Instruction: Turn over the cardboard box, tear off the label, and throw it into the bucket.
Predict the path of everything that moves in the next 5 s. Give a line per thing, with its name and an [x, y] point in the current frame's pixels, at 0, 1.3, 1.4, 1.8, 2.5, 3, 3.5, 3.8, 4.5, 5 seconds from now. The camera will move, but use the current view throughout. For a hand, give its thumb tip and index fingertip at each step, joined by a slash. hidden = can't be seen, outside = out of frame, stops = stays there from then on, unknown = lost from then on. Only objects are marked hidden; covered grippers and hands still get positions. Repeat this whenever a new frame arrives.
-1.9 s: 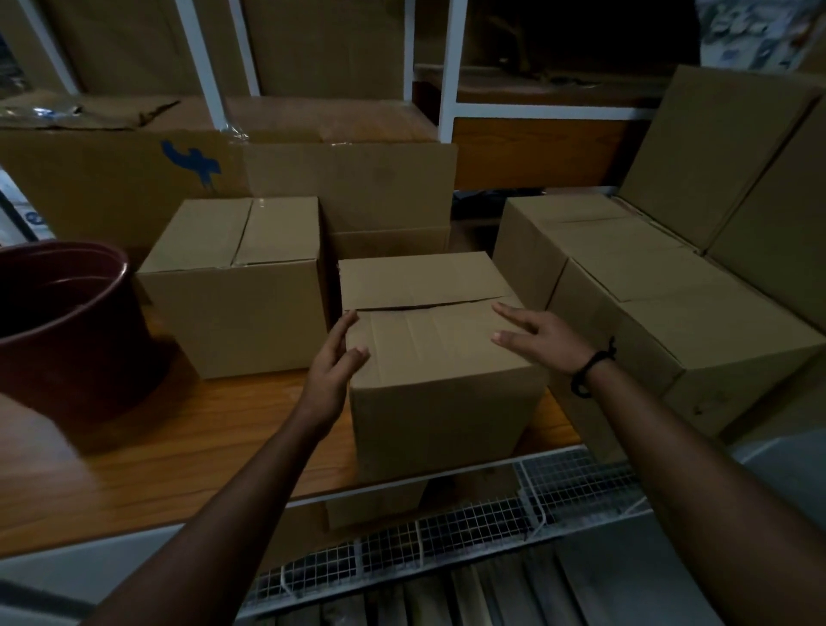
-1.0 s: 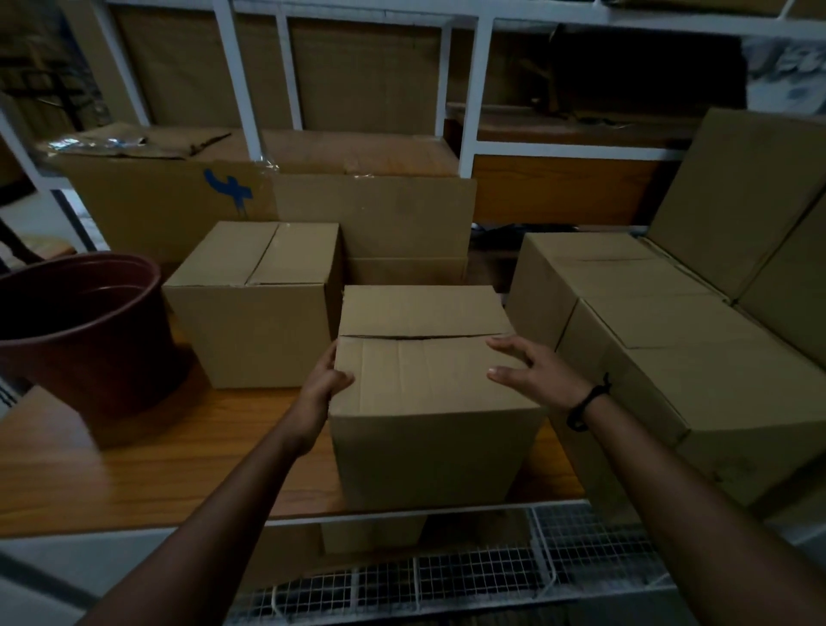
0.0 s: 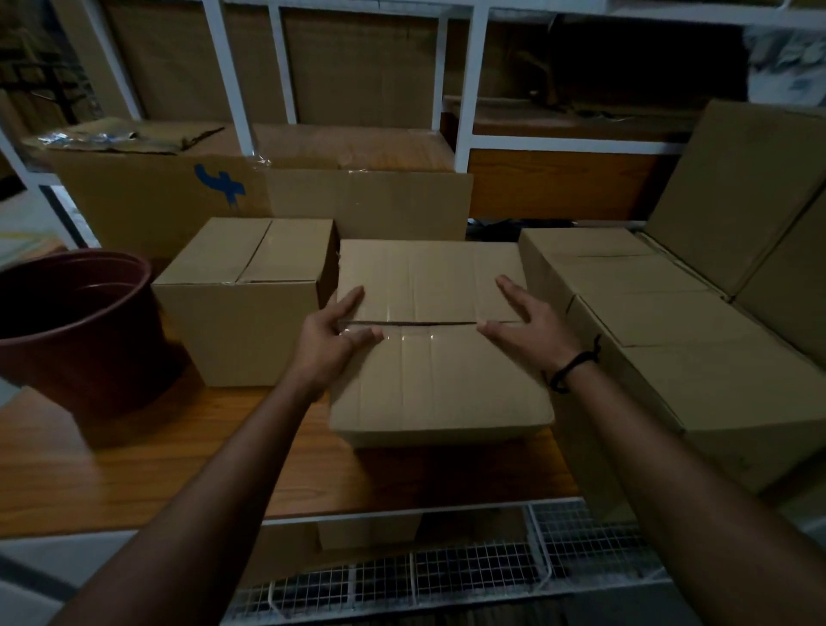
cardboard box with loose flaps: [439, 346] [436, 366] [433, 373] stops
white barcode label with blue back: hidden [438, 309] [438, 309] [438, 309] [438, 309] [421, 314] [421, 313] [421, 312] [410, 310] [412, 312]
left hand: [378, 331]/[359, 288] [377, 362]/[352, 320] [373, 382]/[349, 340] [366, 392]/[351, 365] [375, 335]/[369, 314] stops
right hand: [479, 323]/[501, 276] [497, 362]/[521, 321] [493, 379]/[518, 341] [497, 373]/[512, 370] [459, 343]/[446, 310] [439, 331]/[448, 305] [442, 331]/[452, 308] [443, 331]/[450, 306] [442, 333]/[423, 305] [442, 332]/[421, 304]

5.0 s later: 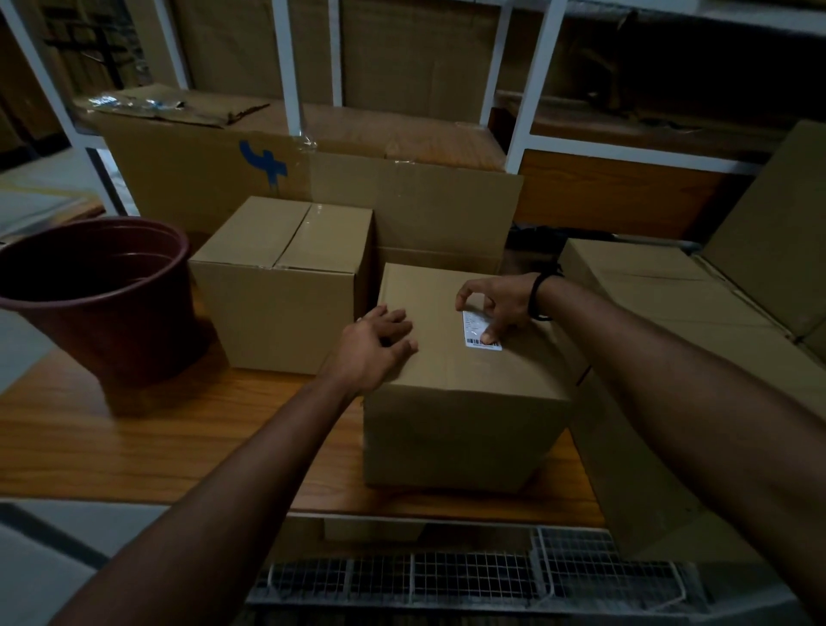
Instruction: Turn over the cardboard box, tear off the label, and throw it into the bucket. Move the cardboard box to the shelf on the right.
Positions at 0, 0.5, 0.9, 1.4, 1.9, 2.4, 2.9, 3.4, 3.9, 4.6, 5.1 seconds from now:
white barcode label with blue back: [481, 329] [481, 330] [479, 331] [477, 331] [474, 330] [475, 321] [578, 299] [508, 315] [261, 289] [4, 252] hidden
left hand: [412, 337]/[408, 316] [412, 337]/[408, 315] [411, 337]/[408, 314] [411, 338]/[407, 314] [410, 337]/[408, 314] [411, 335]/[409, 314] [415, 336]/[413, 318] [434, 310]/[441, 304] [305, 305]/[305, 300] [70, 309]/[77, 305] [205, 319]/[211, 296]
right hand: [483, 341]/[463, 309] [483, 341]/[463, 311] [481, 343]/[472, 296] [484, 341]/[493, 324] [481, 339]/[501, 320] [485, 335]/[498, 301] [562, 310]/[572, 278] [462, 317]/[465, 290] [319, 293]/[318, 281] [100, 245]/[124, 244] [260, 244]/[266, 249]

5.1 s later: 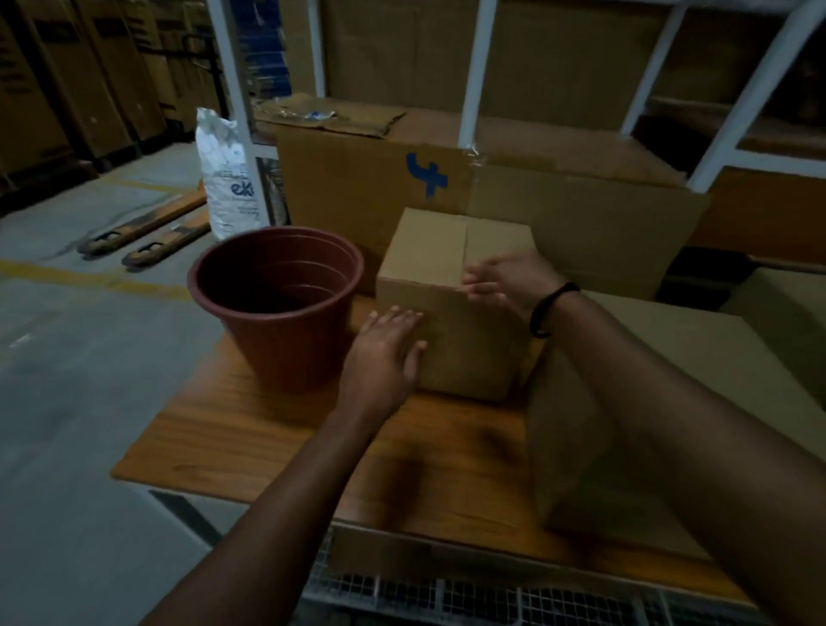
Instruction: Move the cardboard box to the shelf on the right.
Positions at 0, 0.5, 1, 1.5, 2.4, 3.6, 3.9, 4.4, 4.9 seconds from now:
cardboard box with loose flaps: [665, 426] [702, 440] [688, 439] [681, 437] [669, 431] [638, 457] [649, 464] [751, 362] outside
left hand: [418, 345]/[417, 319] [693, 498]/[644, 402] [658, 469]/[635, 404] [652, 468]/[634, 403] [625, 515]/[633, 447] [641, 375]/[624, 348] [675, 410]/[634, 359] [821, 235]/[801, 203] outside
right hand: [471, 268]/[470, 272] [705, 379]/[700, 353] [702, 394]/[681, 363] [691, 403]/[665, 372] [794, 514]/outside [753, 378]/[753, 359] [789, 438]/[788, 394] outside outside

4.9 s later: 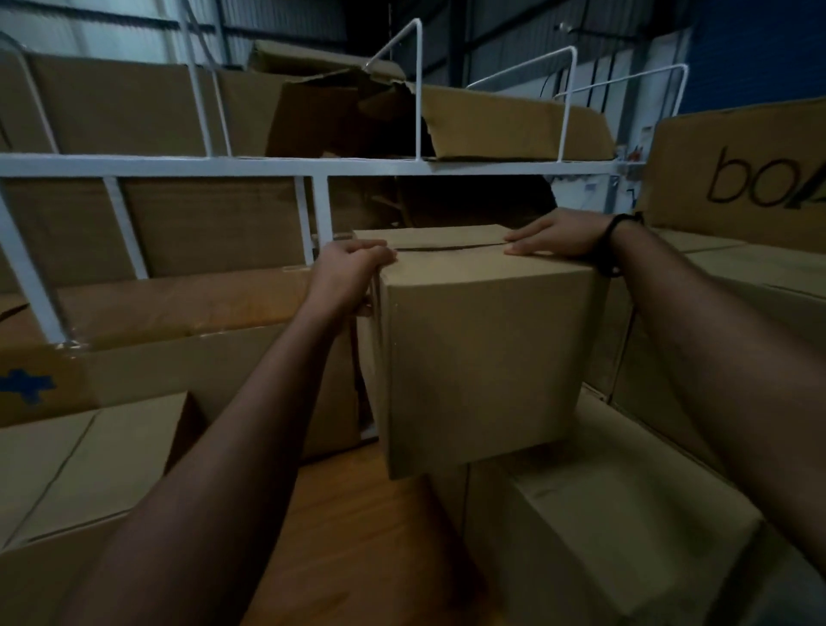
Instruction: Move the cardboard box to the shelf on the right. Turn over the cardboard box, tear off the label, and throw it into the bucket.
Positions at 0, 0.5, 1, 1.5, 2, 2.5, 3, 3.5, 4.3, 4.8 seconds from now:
cardboard box with loose flaps: [478, 346] [496, 337] [491, 335] [492, 323] [496, 324] [482, 314] stops
taped cardboard box: [84, 503] [84, 503] [84, 503] [84, 503] [84, 503] [84, 503] [120, 519] [178, 517] [249, 524] [245, 528]
left hand: [391, 245]/[392, 240] [439, 248]/[430, 250] [486, 345]/[431, 293] [497, 346]/[456, 289] [483, 379]/[469, 318] [286, 457]/[272, 426] outside outside [44, 620]/[52, 557] outside/[6, 584]
right hand: [501, 243]/[501, 236] [523, 250]/[523, 245] [560, 315]/[550, 264] [571, 308]/[561, 257] [539, 359]/[538, 296] [369, 421]/[370, 368] [100, 559]/[125, 470] [130, 555]/[163, 486] [207, 491]/[236, 479] [240, 615]/[235, 532]

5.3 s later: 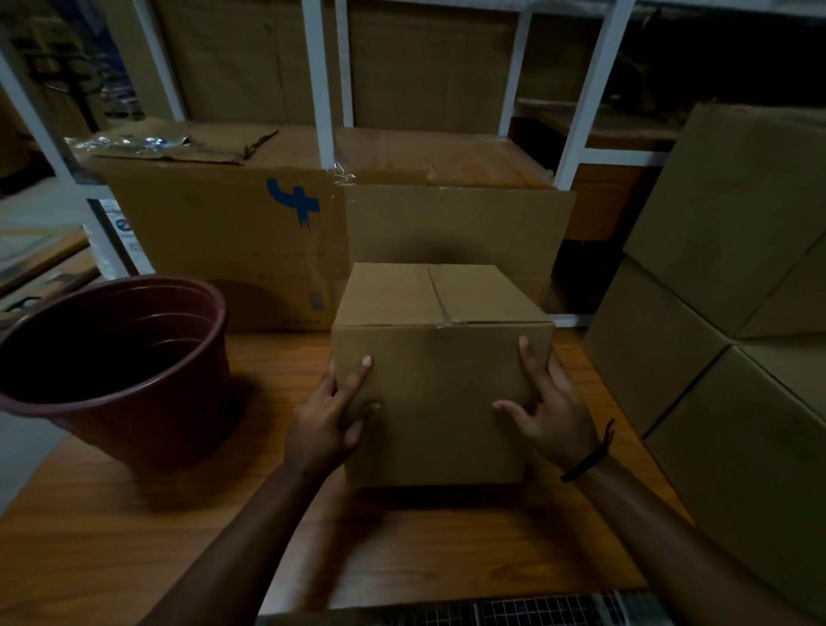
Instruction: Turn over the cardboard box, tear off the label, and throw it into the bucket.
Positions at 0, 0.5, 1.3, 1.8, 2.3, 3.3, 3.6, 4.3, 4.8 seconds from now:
taped cardboard box: [439, 374] [456, 384] [468, 374] [473, 378] [471, 376] [489, 352] [485, 365] [481, 375] [484, 371]
left hand: [377, 405]/[369, 348] [395, 441]/[374, 373] [411, 359]/[397, 304] [401, 337]/[392, 307] [413, 393]/[397, 334] [418, 327]/[405, 270] [415, 314]/[409, 278] [392, 341]/[378, 317] [381, 366]/[355, 311]
right hand: [496, 401]/[529, 328] [521, 372]/[544, 314] [519, 353]/[528, 311] [532, 330]/[524, 313] [530, 397]/[544, 346] [565, 333]/[579, 257] [547, 319]/[547, 267] [539, 355]/[533, 328] [572, 351]/[573, 319]

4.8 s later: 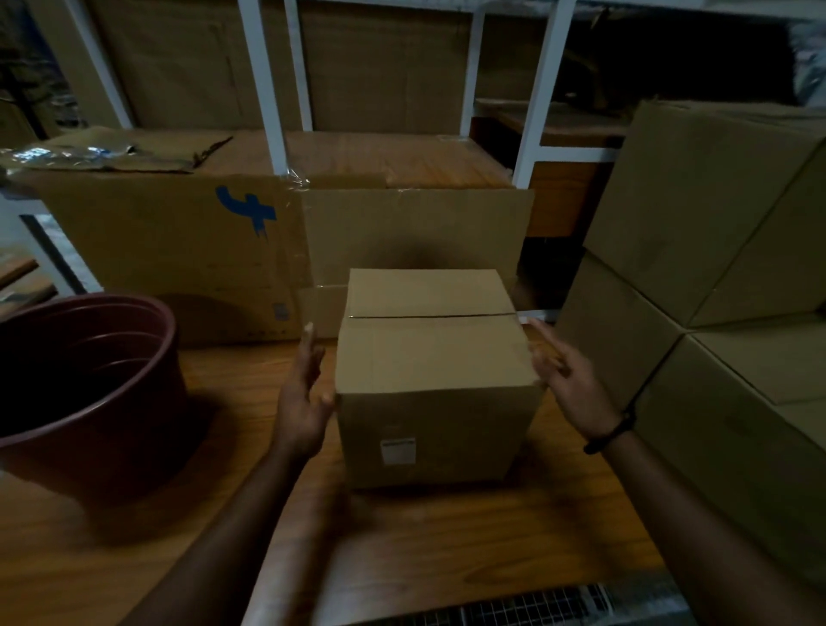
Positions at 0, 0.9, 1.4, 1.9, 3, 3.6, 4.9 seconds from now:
taped cardboard box: [436, 378] [442, 378] [443, 405] [443, 415] stops
white barcode label: [399, 452] [399, 452] [399, 452] [399, 452] [387, 362] [385, 363] [391, 363]
left hand: [335, 378]/[308, 322] [363, 358]/[350, 300] [369, 333]/[358, 313] [384, 360]/[357, 318] stops
right hand: [528, 351]/[530, 318] [513, 335]/[523, 274] [486, 313]/[484, 288] [454, 312]/[448, 296] [399, 365]/[393, 342] [399, 367]/[371, 336] [407, 366]/[376, 339]

